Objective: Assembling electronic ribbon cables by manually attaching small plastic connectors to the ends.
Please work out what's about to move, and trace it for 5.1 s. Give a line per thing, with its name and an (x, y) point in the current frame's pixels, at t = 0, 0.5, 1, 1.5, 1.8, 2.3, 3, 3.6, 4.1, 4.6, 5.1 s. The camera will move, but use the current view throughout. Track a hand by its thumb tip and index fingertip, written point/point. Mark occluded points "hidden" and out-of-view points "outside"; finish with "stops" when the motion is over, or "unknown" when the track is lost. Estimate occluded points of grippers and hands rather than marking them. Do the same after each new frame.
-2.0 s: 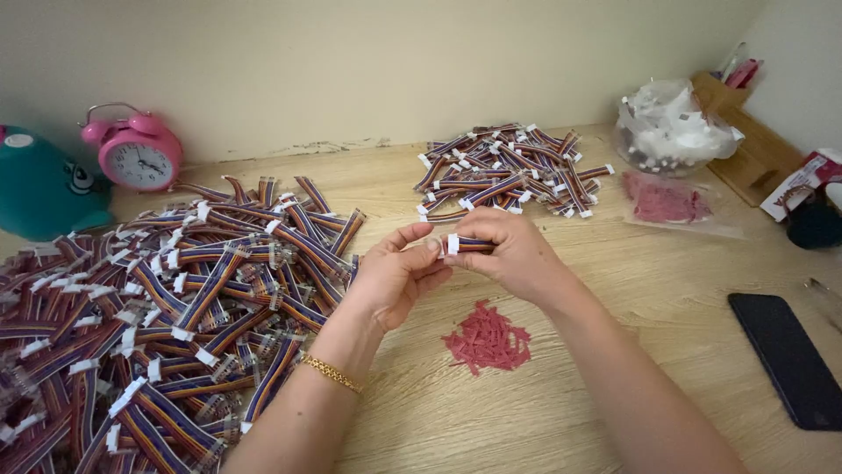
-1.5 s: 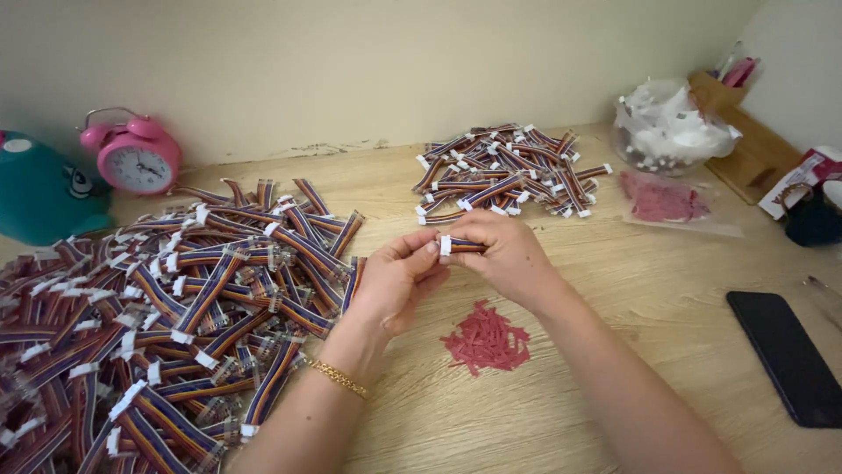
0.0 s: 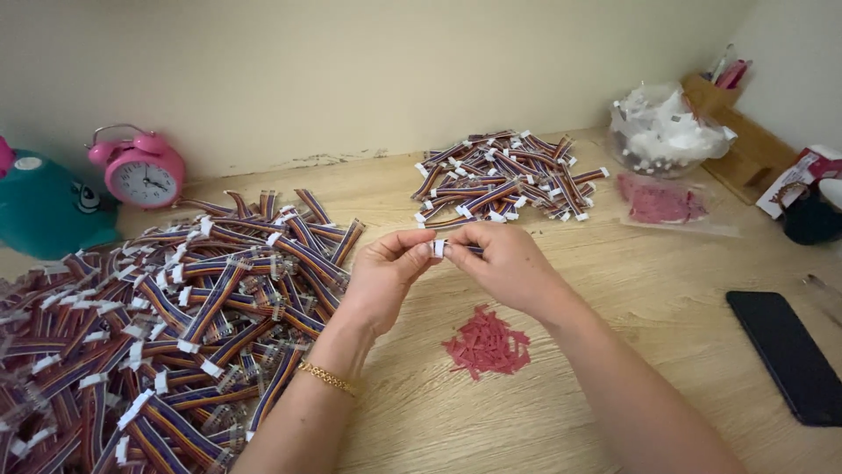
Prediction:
striped ribbon cable with white connector: (463, 249) (469, 247) (487, 236) (470, 209) (458, 223) (478, 228) (484, 291) (484, 286) (474, 245) (474, 241) (459, 254)
striped ribbon cable with white connector: (433, 250) (437, 250) (277, 230) hidden hidden hidden hidden hidden hidden hidden hidden
striped ribbon cable with white connector: hidden hidden (446, 225) (441, 225) (435, 223) (444, 232) (441, 234) (445, 238) (437, 241) (438, 245) (432, 257)
left hand: (431, 247)/(433, 231) (439, 249)/(441, 232) (273, 228)/(288, 222) (394, 243)/(412, 217) (404, 260)/(418, 234) (427, 238)/(422, 224) (412, 238)/(413, 236) (414, 240)/(416, 237) (417, 243)/(418, 238) (424, 243)/(429, 239) (437, 259)/(426, 237)
right hand: (449, 249)/(446, 250) (449, 250)/(444, 250) (485, 243)/(469, 231) (465, 222)/(459, 211) (455, 233)/(455, 228) (468, 237)/(457, 230) (487, 314)/(484, 298) (485, 304)/(485, 300) (459, 264)/(452, 256) (457, 255)/(451, 241) (449, 270)/(438, 222)

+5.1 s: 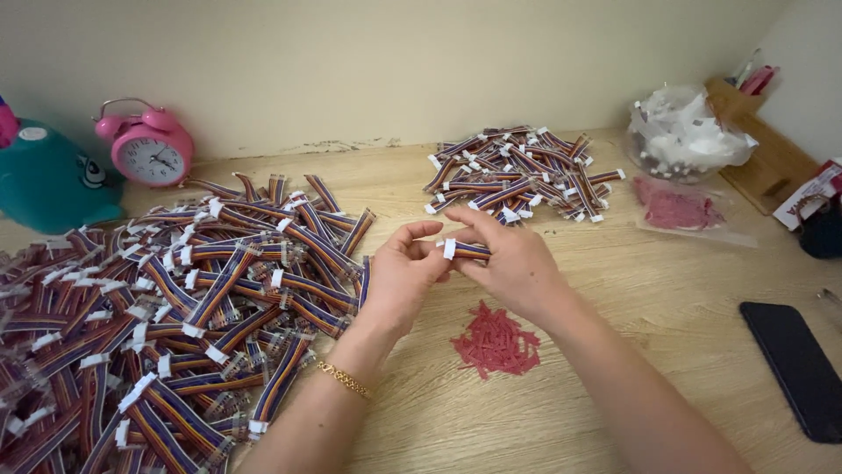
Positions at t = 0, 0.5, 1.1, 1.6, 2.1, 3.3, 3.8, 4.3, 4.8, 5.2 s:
striped ribbon cable with white connector: (471, 250) (484, 242) (481, 246) (480, 247) (484, 237) (497, 207) (495, 188) (491, 191) (504, 196) (523, 209)
striped ribbon cable with white connector: (443, 252) (453, 248) (452, 252) (447, 251) (452, 241) (450, 234) (215, 207) (221, 268) stops
left hand: (448, 254)/(436, 231) (449, 244)/(447, 231) (446, 245)/(449, 235) (444, 245)/(442, 237) (436, 242)/(438, 229) (404, 225)/(411, 212) (236, 181)/(222, 172) (431, 250)/(437, 228) (430, 249)/(425, 228) (437, 250)/(432, 235)
right hand: (460, 266)/(452, 216) (458, 259)/(455, 232) (462, 266)/(456, 239) (452, 263)/(448, 241) (476, 239)/(471, 233) (499, 220)/(493, 211) (487, 193)/(484, 186) (490, 203)/(485, 191) (502, 202)/(497, 186) (523, 219)/(513, 199)

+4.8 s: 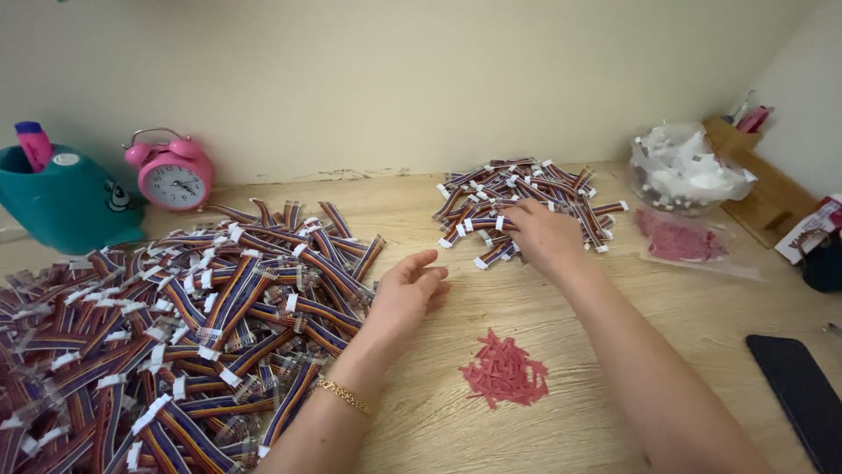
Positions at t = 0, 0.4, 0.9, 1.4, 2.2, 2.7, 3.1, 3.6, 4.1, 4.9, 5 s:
striped ribbon cable with white connector: (510, 225) (529, 238) (549, 262) (557, 269) (500, 319) (519, 284) (533, 280) (502, 302) (519, 293) stops
striped ribbon cable with white connector: hidden hidden (468, 276) (455, 261) (465, 265) (468, 266) (474, 274) (475, 288) (489, 292) stops
striped ribbon cable with white connector: hidden (494, 235) (503, 264) (525, 281) stops
left hand: (439, 276)/(434, 255) (446, 277)/(441, 261) (431, 276)/(434, 266) (427, 274)/(430, 260) (425, 274)/(432, 260) (440, 280)/(440, 261) (450, 282)/(448, 265) (482, 298)/(477, 280) (489, 293)/(480, 275) (490, 293)/(482, 282) (488, 292)/(484, 283)
right hand: (508, 230)/(503, 215) (528, 247)/(519, 228) (528, 272)/(529, 253) (543, 282)/(546, 270) (490, 339)/(498, 336) (499, 292)/(497, 293) (509, 290)/(509, 286) (492, 312)/(488, 270) (490, 302)/(491, 279) stops

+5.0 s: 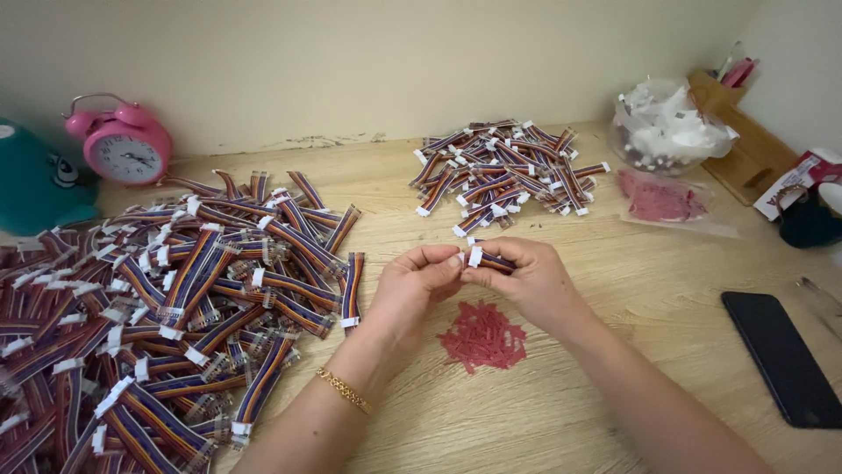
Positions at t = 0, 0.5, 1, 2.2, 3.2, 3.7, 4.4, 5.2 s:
striped ribbon cable with white connector: (493, 262) (484, 259) (488, 262) (480, 264) (477, 178) (491, 242) (461, 308) (487, 232)
striped ribbon cable with white connector: (464, 262) (452, 252) (455, 257) (453, 253) (221, 281) stops
striped ribbon cable with white connector: hidden hidden hidden hidden hidden (449, 245) (435, 231) (451, 246)
left hand: (464, 259)/(460, 250) (452, 253)/(448, 237) (457, 256)/(459, 238) (451, 251)/(457, 233) (405, 233)/(400, 200) (431, 245)/(433, 236) (400, 230)/(408, 223) (427, 242)/(435, 233)
right hand: (465, 272)/(464, 249) (453, 269)/(455, 242) (478, 265)/(479, 268) (470, 263)/(467, 267) (474, 188)/(469, 180) (479, 259)/(477, 246) (461, 327)/(465, 311) (472, 250)/(467, 247)

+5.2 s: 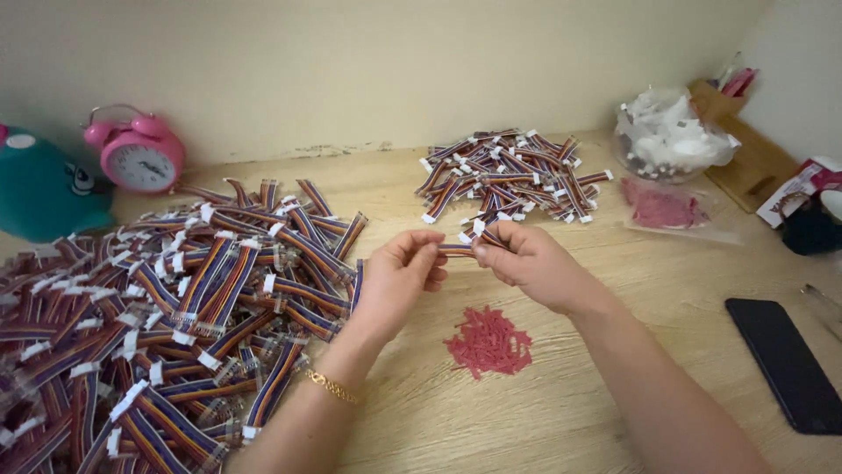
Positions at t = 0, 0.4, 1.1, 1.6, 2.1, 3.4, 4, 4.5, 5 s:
striped ribbon cable with white connector: (492, 237) (483, 248) (492, 238) (480, 251) (486, 249) (491, 249) (485, 252) (484, 253) (499, 244)
striped ribbon cable with white connector: (457, 250) (461, 260) (459, 257) (455, 264) (459, 263) (461, 271) (445, 275) (447, 245) (437, 230)
left hand: (433, 247)/(441, 238) (456, 254)/(461, 254) (444, 249)/(456, 254) (450, 249)/(458, 258) (456, 251)/(462, 260) (456, 251)/(470, 264) (453, 247)/(457, 255) (459, 252)/(458, 255) (445, 266)/(445, 244)
right hand: (478, 254)/(473, 251) (470, 260)/(461, 250) (470, 251)/(466, 240) (462, 265)/(458, 246) (462, 262)/(453, 241) (466, 252)/(463, 251) (457, 263)/(459, 242) (463, 265)/(461, 239) (475, 259)/(474, 234)

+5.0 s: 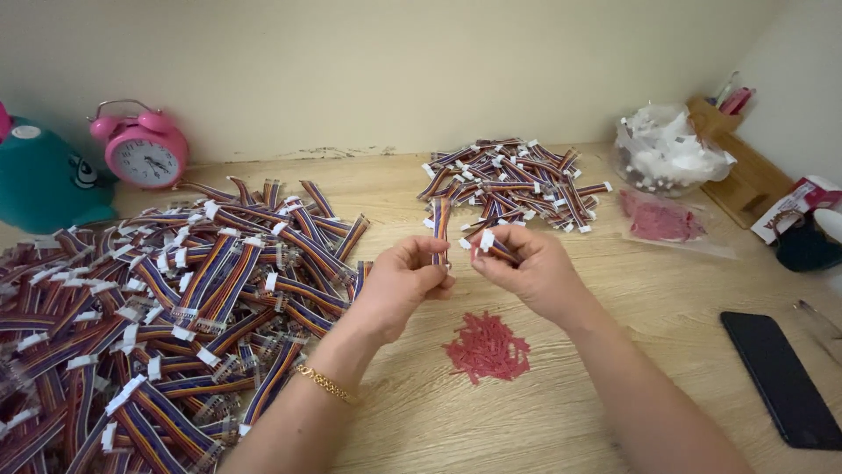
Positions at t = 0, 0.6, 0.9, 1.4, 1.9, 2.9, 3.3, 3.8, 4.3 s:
striped ribbon cable with white connector: (501, 250) (495, 261) (490, 265) (488, 270) (481, 265) (482, 269) (481, 267) (479, 269) (544, 222)
striped ribbon cable with white connector: (439, 234) (458, 268) (459, 273) (458, 279) (449, 272) (449, 266) (453, 262) (449, 264) (365, 209)
left hand: (447, 271)/(447, 249) (448, 272)/(458, 251) (451, 271)/(449, 247) (459, 274)/(447, 250) (452, 268)/(443, 249) (453, 264)/(454, 251) (456, 260)/(459, 247) (451, 260)/(452, 248) (346, 208)/(350, 185)
right hand: (477, 264)/(476, 240) (472, 279)/(468, 258) (470, 283)/(466, 263) (468, 285)/(464, 268) (458, 275)/(453, 260) (472, 265)/(486, 279) (470, 261)/(482, 282) (473, 265)/(480, 278) (527, 244)/(527, 227)

